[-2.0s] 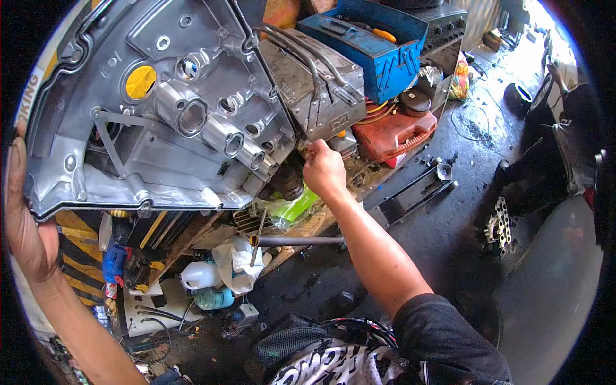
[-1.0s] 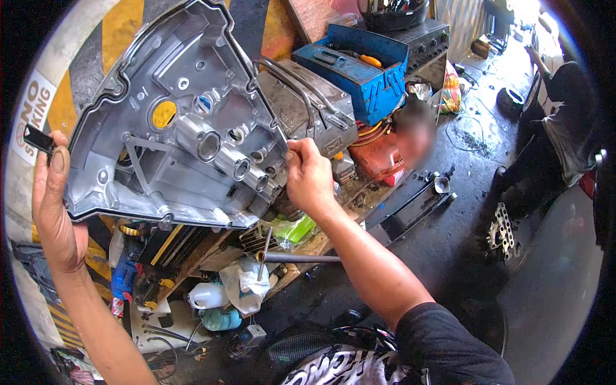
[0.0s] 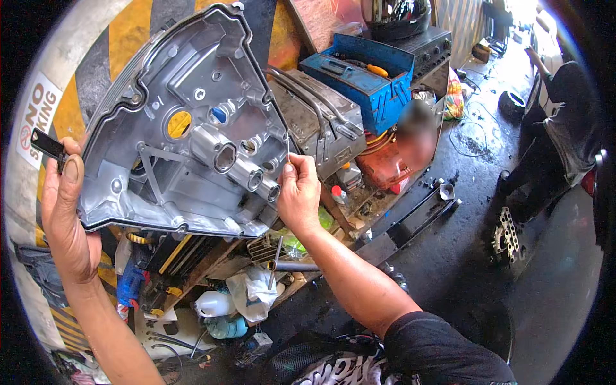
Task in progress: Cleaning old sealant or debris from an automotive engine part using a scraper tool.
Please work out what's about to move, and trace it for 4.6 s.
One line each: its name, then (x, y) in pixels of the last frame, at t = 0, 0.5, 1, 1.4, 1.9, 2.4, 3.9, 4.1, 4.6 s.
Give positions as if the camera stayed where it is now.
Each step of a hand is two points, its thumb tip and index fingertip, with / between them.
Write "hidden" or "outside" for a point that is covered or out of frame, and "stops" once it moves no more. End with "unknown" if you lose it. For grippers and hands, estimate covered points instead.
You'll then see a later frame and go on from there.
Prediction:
silver engine valve cover: (190, 141) (189, 139) (182, 144) (185, 141) (199, 130) (198, 133) (187, 134) (186, 137) (176, 143)
small yellow-handled scraper: (289, 152) (287, 151) (300, 131) (299, 122) (315, 127) (308, 158) (264, 161) (278, 157) hidden
left hand: (68, 163)/(75, 135) (67, 160)/(74, 132) (72, 166)/(80, 142) (74, 168)/(82, 143) (73, 162)/(80, 134) (72, 161)/(81, 134) (84, 143)/(86, 135) (83, 142)/(87, 133) (83, 140)/(90, 128)
right hand: (288, 164)/(289, 160) (285, 158)/(285, 156) (284, 133)/(289, 125) (293, 119)/(297, 119) (321, 136)/(318, 128) (316, 166)/(312, 159) (289, 178)/(269, 164) (289, 173)/(275, 157) (277, 194)/(261, 185)

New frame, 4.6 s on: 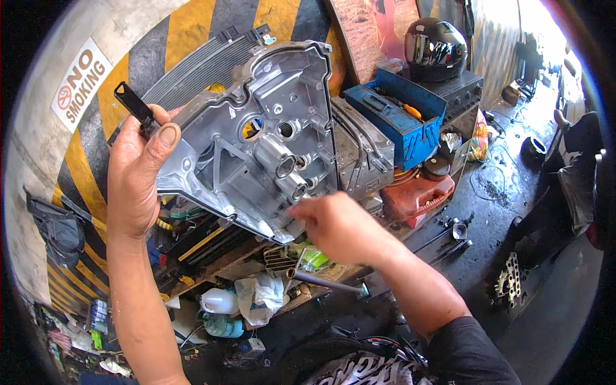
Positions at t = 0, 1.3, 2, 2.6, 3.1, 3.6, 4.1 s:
silver engine valve cover: (256, 151) (248, 155) (242, 161) stops
small yellow-handled scraper: hidden (298, 172) (296, 176) (309, 164) (303, 165) (297, 182) (299, 174)
left hand: (171, 125)/(172, 115) (176, 115)/(179, 113) (178, 114)/(183, 116) (178, 112)/(181, 113) (175, 112)/(180, 109) (178, 115)/(182, 105) (178, 114)/(180, 102)
right hand: (319, 209)/(306, 199) (320, 182)/(311, 175) (320, 188)/(307, 174) (331, 169)/(321, 161) (321, 179)/(313, 169) (316, 193)/(306, 185) (314, 189)/(307, 182)

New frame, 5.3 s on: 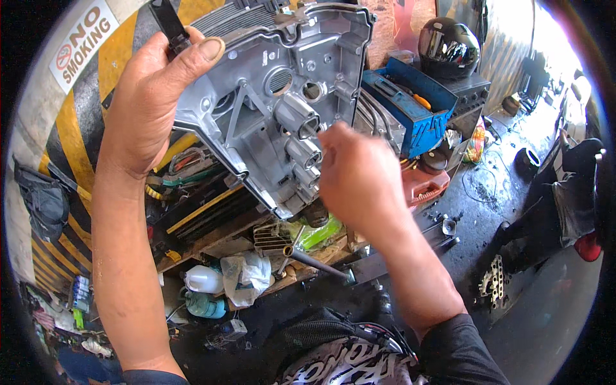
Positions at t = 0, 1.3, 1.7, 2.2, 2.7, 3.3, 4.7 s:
silver engine valve cover: (276, 108) (246, 138) (254, 144) (253, 146) (255, 150) (254, 134) (256, 109)
small yellow-handled scraper: (318, 134) hidden hidden hidden (296, 105) (379, 139) (343, 131)
left hand: (209, 42)/(207, 49) (228, 28)/(231, 32) (229, 29)/(237, 30) (227, 32)/(235, 28) (219, 40)/(229, 31) (230, 30)/(238, 30) (236, 17)/(225, 37)
right hand: (330, 156)/(327, 150) (306, 108)/(305, 105) (316, 102)/(306, 95) (313, 98)/(306, 92) (316, 103)/(308, 100) (371, 137)/(364, 125) (321, 129)/(327, 124)

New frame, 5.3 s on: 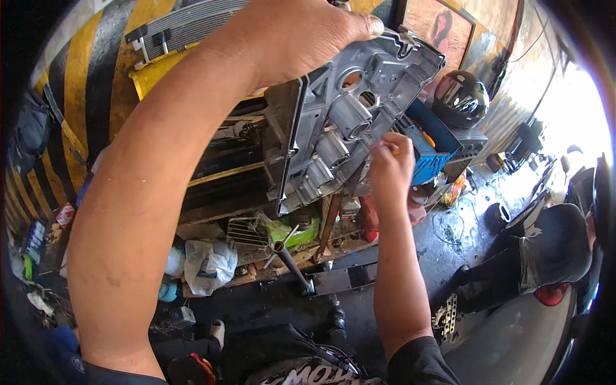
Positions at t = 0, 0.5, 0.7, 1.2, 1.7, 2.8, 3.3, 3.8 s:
silver engine valve cover: (345, 111) (336, 111) (340, 107) (337, 115) (321, 126) (362, 100) (373, 97) (316, 108)
small yellow-handled scraper: (387, 147) (370, 117) (369, 111) (373, 115) (376, 109) (375, 159) (357, 156) (350, 180)
left hand: (406, 36)/(350, 20) (374, 25)/(324, 22) (371, 34)/(335, 26) (380, 20)/(327, 21) (380, 21)/(347, 33) (364, 31)/(334, 26) (351, 21)/(315, 6) (286, 0)/outside
right hand: (376, 140)/(380, 137) (349, 134)/(371, 114) (350, 129)/(372, 113) (355, 129)/(374, 114) (363, 115)/(377, 106) (375, 167)/(369, 159) (377, 182)/(367, 154) (355, 192)/(350, 174)

